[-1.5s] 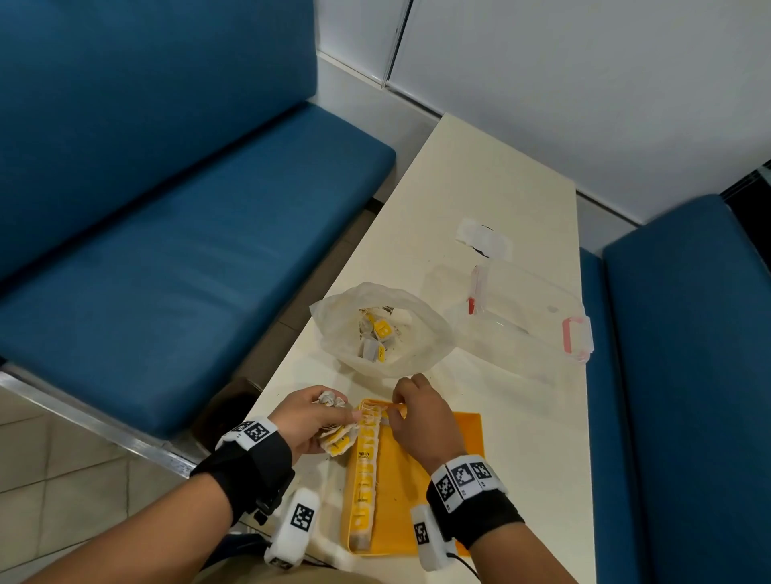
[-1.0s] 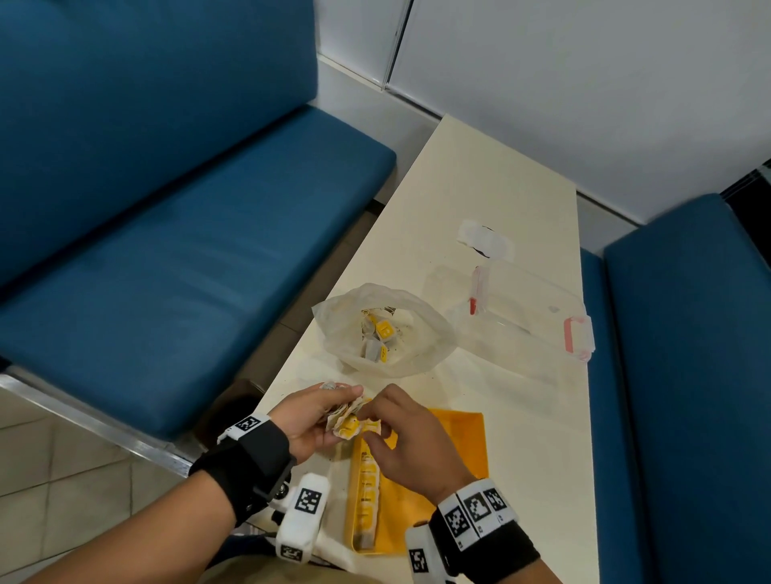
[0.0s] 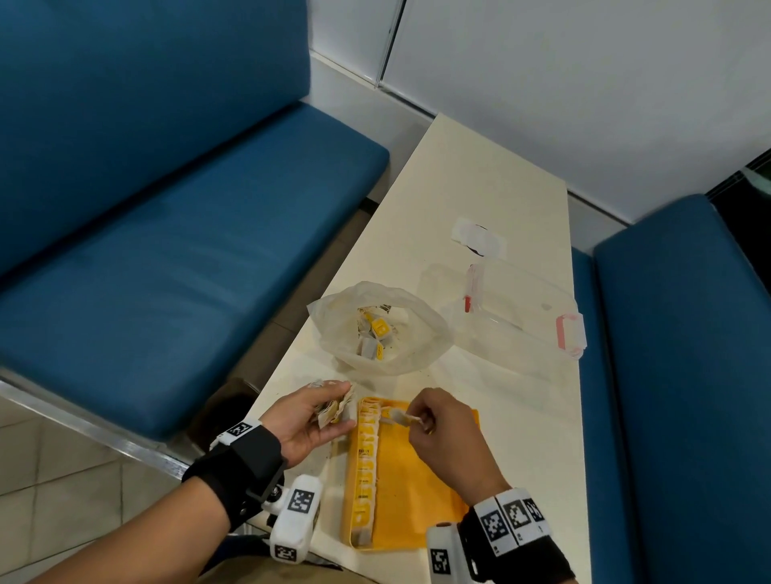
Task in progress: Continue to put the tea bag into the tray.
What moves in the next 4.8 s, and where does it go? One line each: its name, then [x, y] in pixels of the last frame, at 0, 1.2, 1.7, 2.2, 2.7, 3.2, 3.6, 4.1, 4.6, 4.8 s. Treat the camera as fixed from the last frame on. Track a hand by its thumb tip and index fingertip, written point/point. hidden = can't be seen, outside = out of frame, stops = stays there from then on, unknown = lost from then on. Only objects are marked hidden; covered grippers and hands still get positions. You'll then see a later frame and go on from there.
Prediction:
bunch of tea bags: [333, 408] [339, 408] [341, 407] [342, 400] [339, 394] [324, 395] [337, 392] [344, 393] [342, 391] [326, 392]
tea bag with yellow tag: hidden hidden hidden [360, 385] [371, 377] [412, 411] [404, 429] [390, 432] stops
left hand: [353, 391]/[350, 390] [362, 396]/[356, 390] [361, 394]/[357, 390] [363, 377]/[364, 380] [363, 395]/[361, 382] [357, 397]/[346, 385] [371, 415]/[352, 397] [372, 424]/[358, 399] [370, 416]/[357, 395] [353, 389]/[347, 383]
right hand: [416, 427]/[409, 420] [403, 416]/[399, 416] [399, 413]/[399, 438] [346, 399]/[366, 399] [365, 380]/[370, 392] [424, 419]/[424, 412] [413, 429]/[415, 428] [394, 429]/[399, 426] [392, 426]/[397, 424] [401, 412]/[405, 407]

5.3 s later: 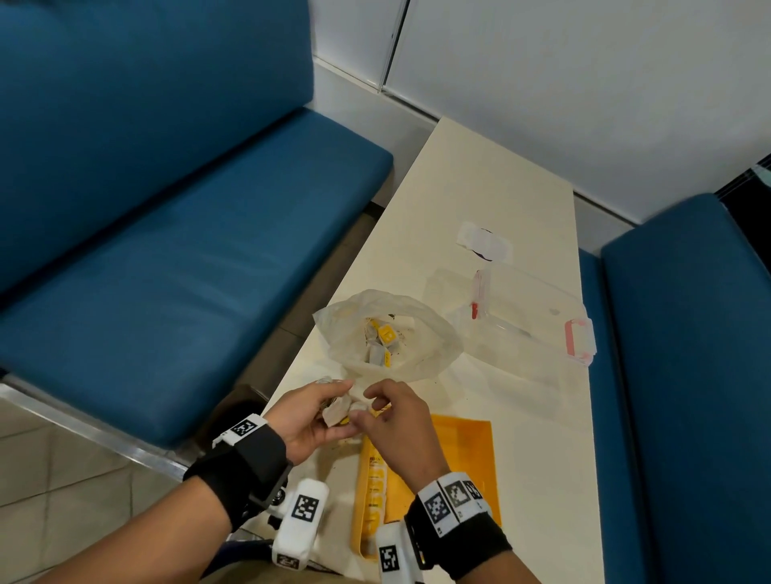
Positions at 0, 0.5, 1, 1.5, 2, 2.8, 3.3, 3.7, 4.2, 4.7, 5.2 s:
bunch of tea bags: [336, 408] [321, 400] [337, 416] [353, 409] [363, 411] [347, 411] [359, 417] [352, 418] [324, 423] [332, 406] [337, 401]
tea bag with yellow tag: [359, 411] [372, 417] [366, 408] [378, 412] [397, 423] [413, 455] [399, 453] [394, 450] hidden hidden hidden
tea bag with yellow tag: hidden hidden hidden hidden hidden hidden hidden hidden hidden [349, 410] [380, 406]
left hand: [355, 385]/[357, 388] [346, 385]/[344, 384] [367, 416]/[370, 408] [379, 415]/[379, 413] [396, 430]/[402, 399] [371, 416]/[364, 404] [380, 424]/[376, 401] [374, 425]/[374, 405] [338, 390]/[344, 402] [345, 379]/[353, 387] [355, 385]/[371, 379]
right hand: [352, 411]/[361, 395] [381, 413]/[385, 410] [379, 417]/[383, 410] [383, 412]/[384, 410] [409, 415]/[414, 415] [415, 457]/[421, 460] [405, 462]/[411, 453] [400, 454]/[401, 447] [372, 440]/[373, 421] [353, 418]/[347, 412] [390, 399]/[394, 394]

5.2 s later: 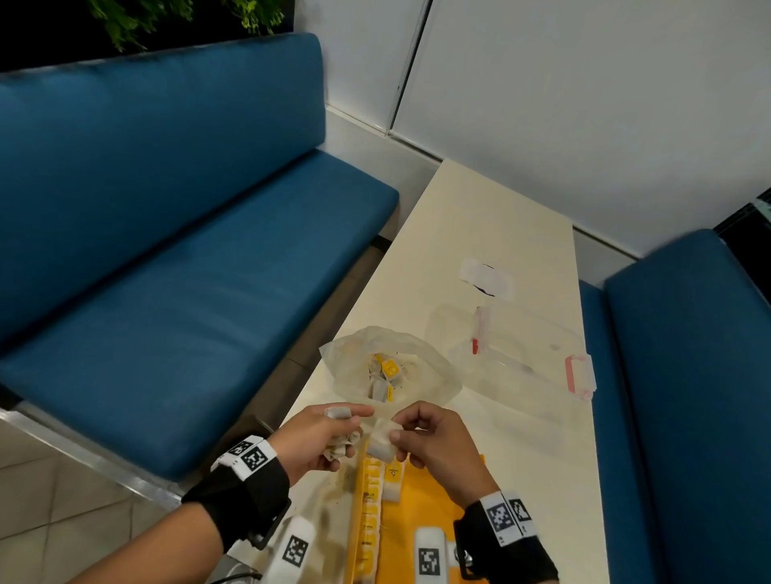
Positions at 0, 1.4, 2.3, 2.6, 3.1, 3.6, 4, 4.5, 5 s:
bunch of tea bags: [341, 435] [354, 445] [364, 459] [363, 459] [357, 456] [346, 438] [355, 452] [343, 438] [366, 439]
tea bag with yellow tag: [382, 441] [408, 487] [397, 482] stops
tea bag with yellow tag: hidden hidden hidden hidden [371, 460] [378, 448] [379, 451] [401, 458] [401, 446]
left hand: [358, 420]/[374, 413] [366, 440]/[376, 442] [379, 463]/[380, 413] [377, 465]/[379, 413] [369, 462]/[383, 441] [375, 437]/[374, 447] [377, 447]/[380, 456] [369, 441]/[379, 437] [400, 450]/[399, 445]
right hand: [392, 434]/[396, 429] [417, 485]/[416, 483] [406, 472]/[405, 467] [402, 470]/[403, 464] [367, 468]/[353, 446] [383, 445]/[392, 437] [369, 456]/[375, 442] [404, 452]/[412, 449] [408, 442]/[407, 447]

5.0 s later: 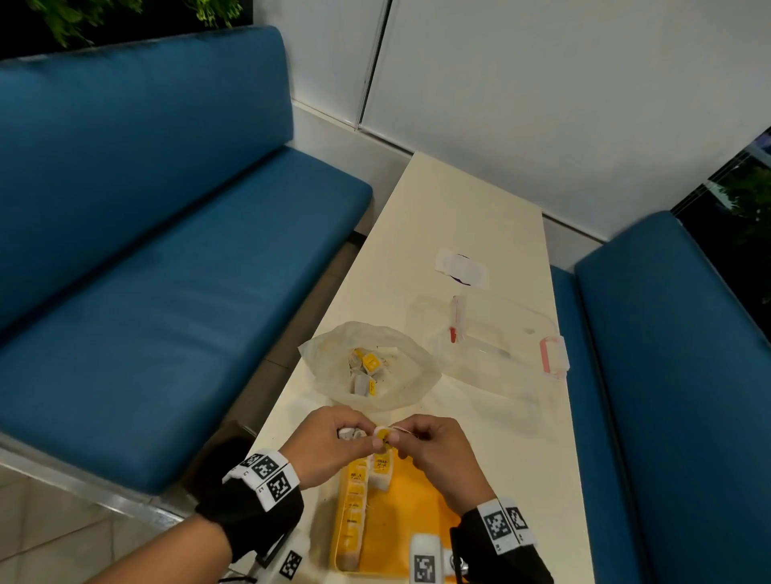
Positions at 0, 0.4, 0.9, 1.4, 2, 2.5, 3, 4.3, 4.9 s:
bunch of tea bags: [349, 434] [348, 430] [330, 456] [323, 462] [298, 465] [307, 453] [307, 440] [329, 424] [330, 424]
tea bag with yellow tag: [383, 437] [383, 437] [388, 483] [371, 475] [363, 469] stops
tea bag with yellow tag: hidden hidden hidden hidden hidden [320, 446] [333, 436] [362, 434] [368, 426]
left hand: [383, 442]/[382, 436] [378, 433]/[378, 433] [362, 471]/[340, 473] [352, 474]/[338, 469] [315, 430]/[327, 438] [323, 414]/[337, 426] [323, 408]/[336, 421] [364, 435]/[363, 413] [361, 433]/[360, 424]
right hand: [391, 433]/[390, 438] [389, 440]/[389, 440] [395, 482]/[400, 482] [376, 473]/[380, 471] [373, 445]/[375, 437] [318, 451]/[308, 435] [346, 434]/[340, 431] [362, 425]/[370, 419] [378, 421]/[378, 419]

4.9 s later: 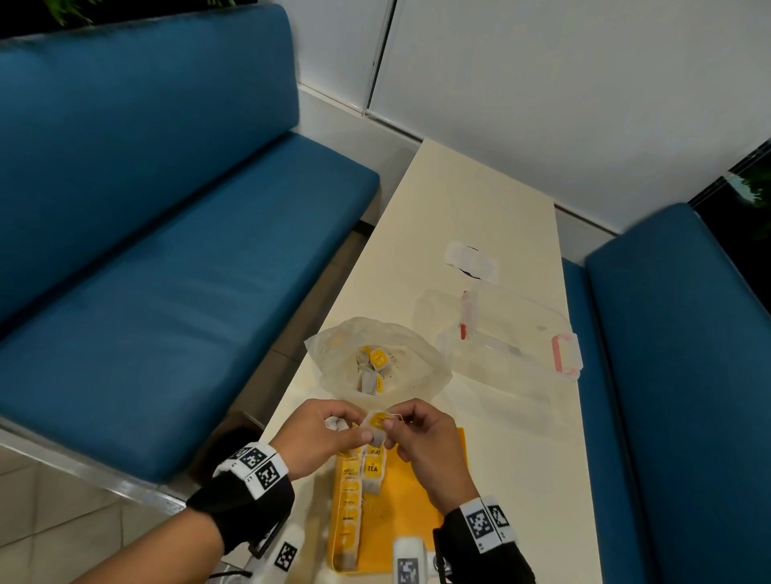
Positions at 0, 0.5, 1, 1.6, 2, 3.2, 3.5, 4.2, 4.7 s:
bunch of tea bags: [337, 424] [325, 435] [329, 437] [329, 435] [320, 437] [339, 427] [320, 432] [323, 454] [317, 457]
tea bag with yellow tag: [377, 427] [381, 490] [374, 483] [374, 482] [374, 482] [374, 482] hidden hidden hidden
tea bag with yellow tag: hidden hidden hidden [346, 424] [358, 412] [374, 428] [384, 470] [373, 493] [371, 494]
left hand: [370, 433]/[368, 424] [352, 451]/[342, 430] [354, 452]/[347, 417] [349, 390]/[352, 414] [342, 383]/[357, 406] [378, 436]/[369, 438] [355, 438]/[328, 448] [355, 467]/[336, 472] [340, 437]/[336, 446]
right hand: [387, 422]/[387, 420] [387, 483]/[391, 480] [378, 477]/[384, 467] [351, 438]/[359, 429] [370, 416]/[372, 414] [382, 422]/[383, 426] [391, 462]/[397, 463] [380, 497]/[384, 480] [368, 459]/[380, 447]

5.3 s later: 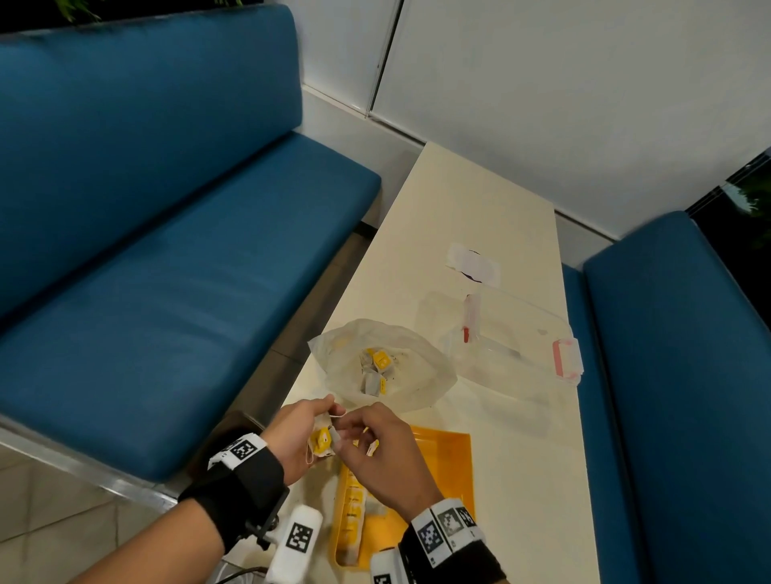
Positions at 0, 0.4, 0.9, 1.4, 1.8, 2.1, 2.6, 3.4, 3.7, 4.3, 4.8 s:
bunch of tea bags: [320, 438] [326, 445] [336, 427] hidden hidden hidden hidden hidden hidden hidden hidden
tea bag with yellow tag: hidden hidden [338, 412] [380, 444] [383, 433] [389, 460] [378, 513] [375, 502] stops
tea bag with yellow tag: hidden hidden hidden [330, 407] [346, 432] [340, 445] [332, 454] [331, 433] [335, 433] [362, 422] [375, 422]
left hand: [333, 399]/[342, 414] [333, 395]/[348, 409] [332, 392]/[350, 399] [360, 416]/[369, 394] [382, 442]/[378, 445] [370, 456]/[368, 451] [356, 478]/[360, 458] [340, 402]/[359, 399] [340, 402]/[360, 402] [342, 414]/[354, 406] [378, 432]/[376, 437]
right hand: [336, 440]/[335, 424] [330, 452]/[312, 427] [348, 432]/[334, 409] [383, 445]/[387, 438] [384, 433]/[388, 430] [395, 455]/[400, 455] [380, 512]/[385, 499] [342, 447]/[346, 443] [340, 436]/[349, 419] [374, 417]/[374, 419] [380, 423]/[379, 423]

